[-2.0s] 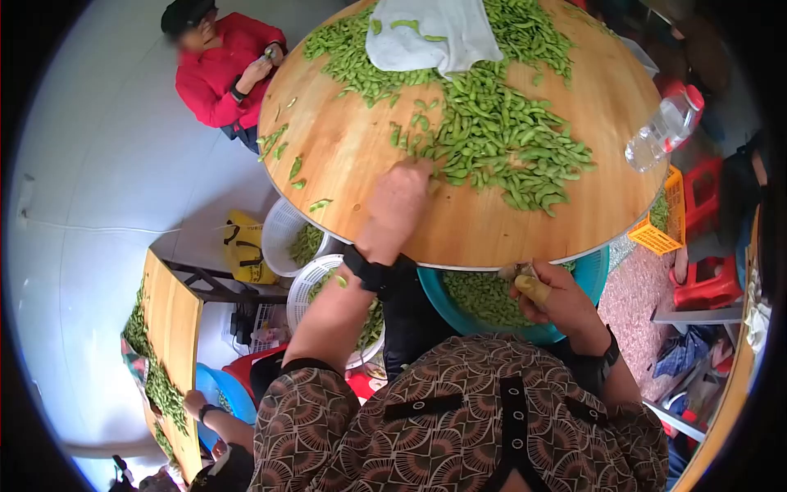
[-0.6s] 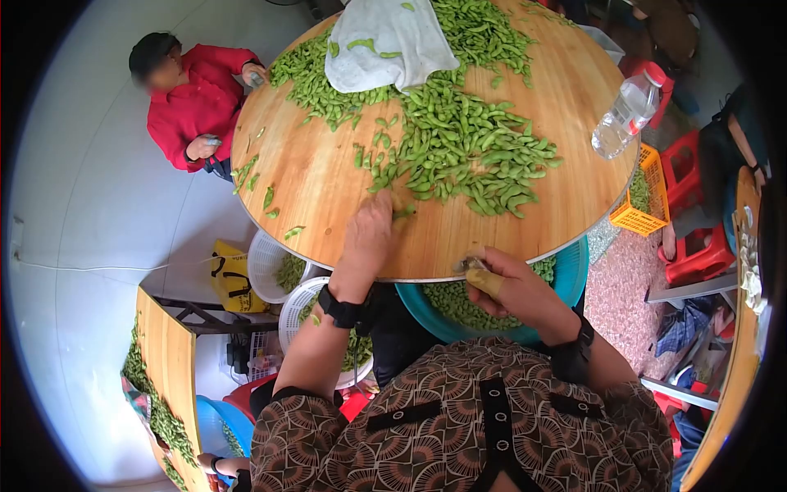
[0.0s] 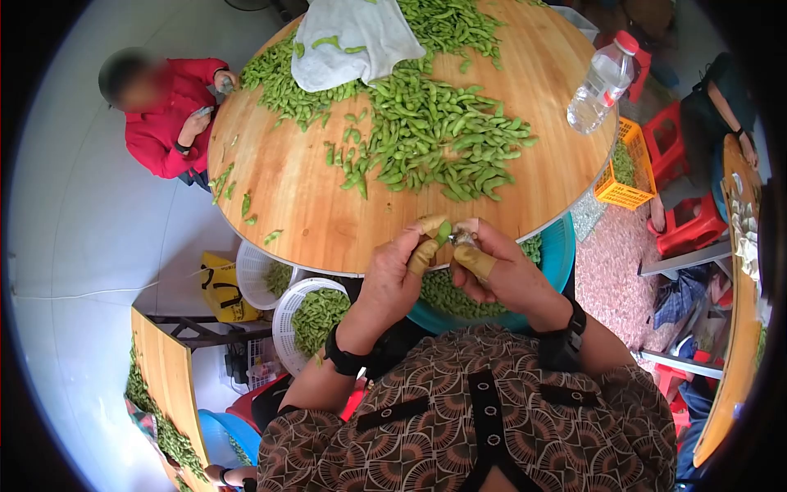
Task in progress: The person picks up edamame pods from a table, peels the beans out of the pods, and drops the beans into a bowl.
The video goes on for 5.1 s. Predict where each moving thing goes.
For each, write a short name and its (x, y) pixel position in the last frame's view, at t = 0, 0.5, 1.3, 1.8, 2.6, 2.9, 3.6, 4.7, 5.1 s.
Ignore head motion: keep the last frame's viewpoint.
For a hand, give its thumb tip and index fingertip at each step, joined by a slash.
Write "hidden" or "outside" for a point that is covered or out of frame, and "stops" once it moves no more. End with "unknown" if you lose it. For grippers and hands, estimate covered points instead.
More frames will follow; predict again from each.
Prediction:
small metal peeling tool: (462, 239) (472, 249) (468, 236) (494, 232) (486, 242) (484, 244) (474, 272) (459, 244) (468, 233)
green edamame pod: (443, 232) (455, 257) (450, 231) (457, 245) (460, 262) (462, 255) (332, 269) stops
left hand: (431, 245)/(440, 222) (437, 259)/(452, 238) (448, 246)/(447, 239) (448, 253)/(451, 246) (455, 272)/(452, 266) (446, 262)/(448, 261) (330, 220)/(330, 214) (438, 242)/(442, 223) (439, 234)/(446, 212)
right hand: (460, 251)/(449, 244) (471, 255)/(457, 242) (462, 244)/(454, 244) (480, 238)/(479, 223) (465, 261)/(469, 256) (461, 265)/(462, 251) (474, 283)/(467, 274) (457, 257)/(443, 246) (462, 246)/(449, 233)

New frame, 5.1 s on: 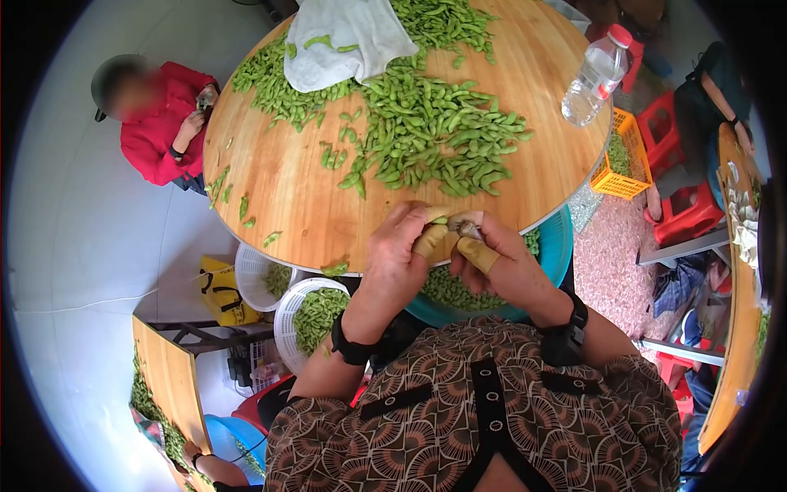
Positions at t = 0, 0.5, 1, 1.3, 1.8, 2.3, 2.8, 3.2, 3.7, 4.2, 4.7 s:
small metal peeling tool: (469, 229) (469, 241) (472, 253) (468, 230) (477, 230) (472, 230) (479, 255) (477, 263) (463, 242) (471, 255) (471, 246)
green edamame pod: (440, 220) (444, 237) (455, 264) (454, 238) (460, 237) (452, 234) hidden hidden hidden hidden hidden
green edamame pod: hidden hidden hidden hidden hidden hidden hidden (368, 185) (439, 238) (452, 265) (458, 248)
left hand: (440, 231)/(446, 209) (429, 245)/(433, 232) (448, 275)/(444, 265) (431, 255)/(436, 247) (443, 248)/(446, 240) (448, 253)/(452, 239) (303, 265)/(297, 261) (366, 189)/(355, 189) (424, 244)/(423, 236) (439, 271)/(441, 261) (443, 262)/(445, 253)
right hand: (463, 242)/(449, 230) (465, 261)/(457, 236) (467, 269)/(462, 270) (466, 237)/(462, 238) (464, 247)/(459, 240) (462, 247)/(460, 244) (480, 264)/(472, 260) (479, 274)/(468, 266) (470, 259)/(444, 236) (468, 266)/(460, 260) (457, 258)/(450, 246)

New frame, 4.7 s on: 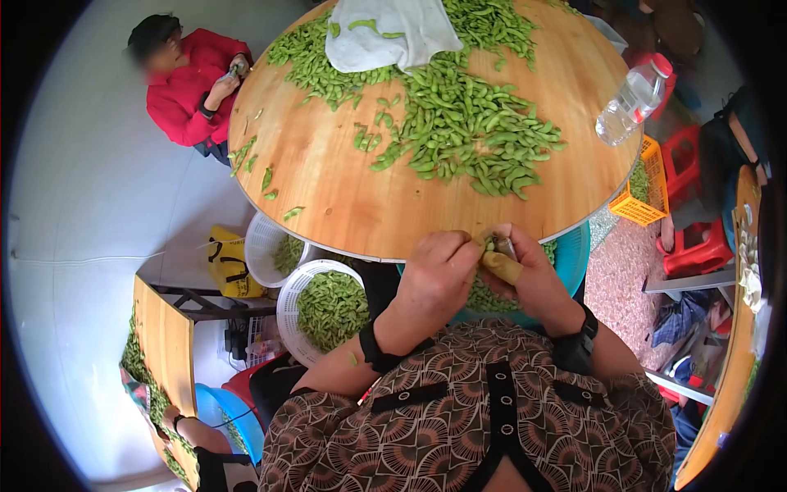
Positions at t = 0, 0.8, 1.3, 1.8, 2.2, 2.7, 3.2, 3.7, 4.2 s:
small metal peeling tool: (500, 245) (493, 270) (487, 234) (518, 280) (504, 237) (512, 238) (513, 241) (498, 267) (485, 230)
green edamame pod: hidden hidden (463, 228) (486, 257) (490, 233) (485, 232) (500, 254) hidden hidden
left hand: (471, 257)/(476, 248) (377, 168)/(373, 160) (452, 242)/(462, 215) (476, 272)/(492, 248) (472, 242)/(481, 231) (472, 232)/(480, 229) (486, 264)/(501, 248) (338, 141)/(341, 134) (425, 185)/(432, 171)
right hand: (485, 255)/(480, 242) (491, 278)/(478, 279) (483, 246)/(467, 229) (503, 257)/(486, 252) (497, 242)/(489, 237) (502, 253)/(499, 237) (499, 262)/(504, 247) (494, 283)/(489, 276) (483, 241)/(474, 239)

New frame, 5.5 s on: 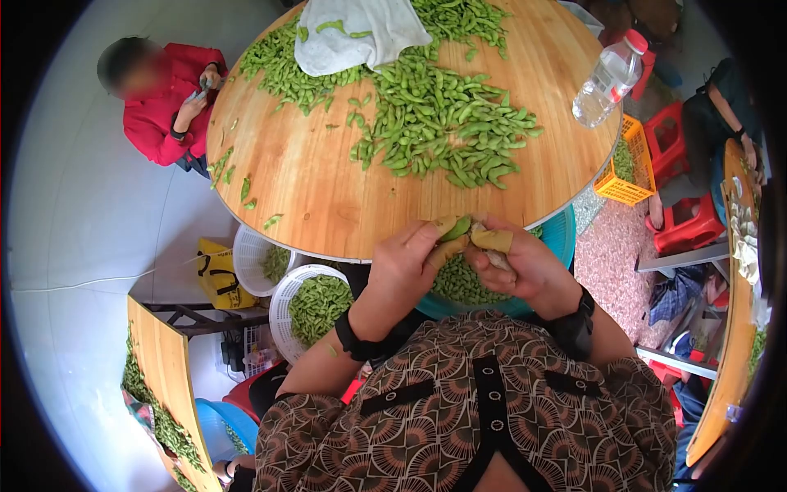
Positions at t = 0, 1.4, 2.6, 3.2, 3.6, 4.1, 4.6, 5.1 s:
small metal peeling tool: (493, 256) (487, 266) (484, 257) (483, 236) (490, 234) (495, 269) (481, 257) (466, 220)
green edamame pod: hidden hidden (457, 256) (469, 236) (472, 236) hidden hidden hidden
green edamame pod: hidden hidden hidden hidden hidden hidden (353, 118) (441, 217)
left hand: (451, 237)/(454, 215) (337, 172)/(335, 163) (443, 255)/(449, 247) (462, 243)/(461, 234) (460, 246)/(471, 230) (360, 275)/(360, 264) (334, 119)/(340, 113) (414, 232)/(430, 216)
right hand: (478, 231)/(463, 230) (485, 280)/(476, 272) (479, 257)/(461, 256) (480, 249)/(470, 243) (480, 244)/(471, 236) (491, 272)/(484, 260) (479, 266)/(470, 266) (462, 233)/(451, 220)

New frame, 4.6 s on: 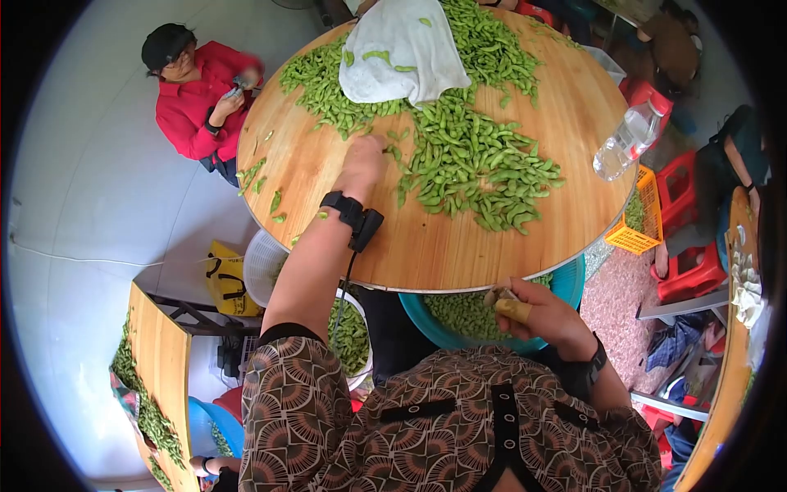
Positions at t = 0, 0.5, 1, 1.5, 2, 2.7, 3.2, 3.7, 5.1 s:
small metal peeling tool: (503, 295) (494, 261) (497, 278) (501, 271) (499, 299) (511, 301) (504, 295) (498, 286) (534, 312)
green edamame pod: (392, 150) (472, 256) (477, 276) (489, 269) hidden hidden hidden hidden hidden
green edamame pod: hidden hidden hidden hidden hidden hidden hidden (388, 188) (506, 284)
left hand: (374, 149)/(380, 143) (446, 267)/(463, 254) (466, 284)/(470, 274) (472, 282)/(480, 270) (463, 304)/(465, 292) (364, 137)/(360, 132) (371, 156)/(370, 152) (387, 187)/(391, 171) (499, 291)/(519, 266)
right hand: (500, 303)/(491, 303) (490, 272)/(480, 260) (496, 290)/(489, 269) (491, 277)/(486, 270) (495, 314)/(497, 301) (501, 316)/(499, 312) (502, 303)/(490, 301) (496, 295)/(486, 293) (517, 286)/(501, 278)

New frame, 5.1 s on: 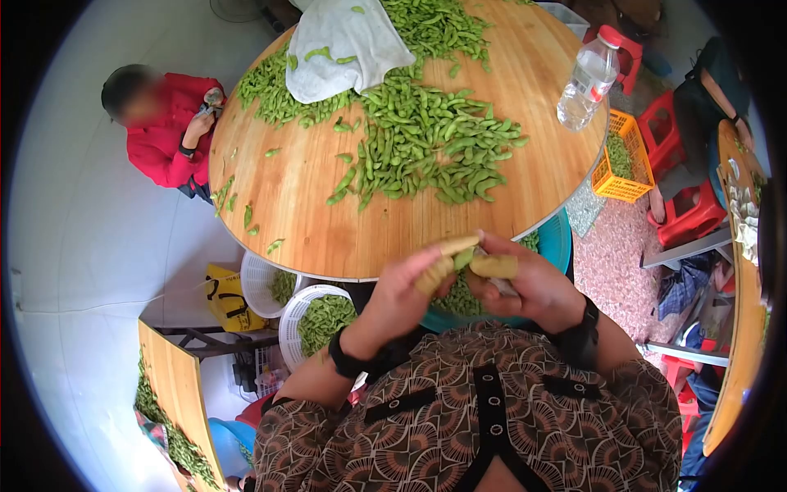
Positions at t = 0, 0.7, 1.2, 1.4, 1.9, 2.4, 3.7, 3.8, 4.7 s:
small metal peeling tool: (499, 284) (479, 244) (491, 241) (492, 240) (500, 232) (494, 249) (453, 234) (446, 226) (491, 275)
green edamame pod: (462, 258) (457, 244) (474, 238) (475, 241) (481, 244) (477, 243) hidden hidden hidden
green edamame pod: hidden hidden hidden hidden hidden hidden (389, 193) (419, 220) (462, 241)
left hand: (456, 267)/(471, 238) (444, 245)/(452, 247) (458, 250)/(461, 238) (460, 243)/(463, 235) (464, 261)/(468, 252) (460, 269)/(462, 263) (377, 213)/(372, 201) (413, 239)/(415, 216) (455, 259)/(451, 236)
right hand: (475, 259)/(457, 253) (474, 249)/(465, 251) (469, 253)/(471, 246) (468, 253)/(472, 240) (481, 247)/(481, 246) (479, 243)/(474, 243) (448, 247)/(436, 242) (446, 237)/(431, 231) (473, 249)/(462, 251)

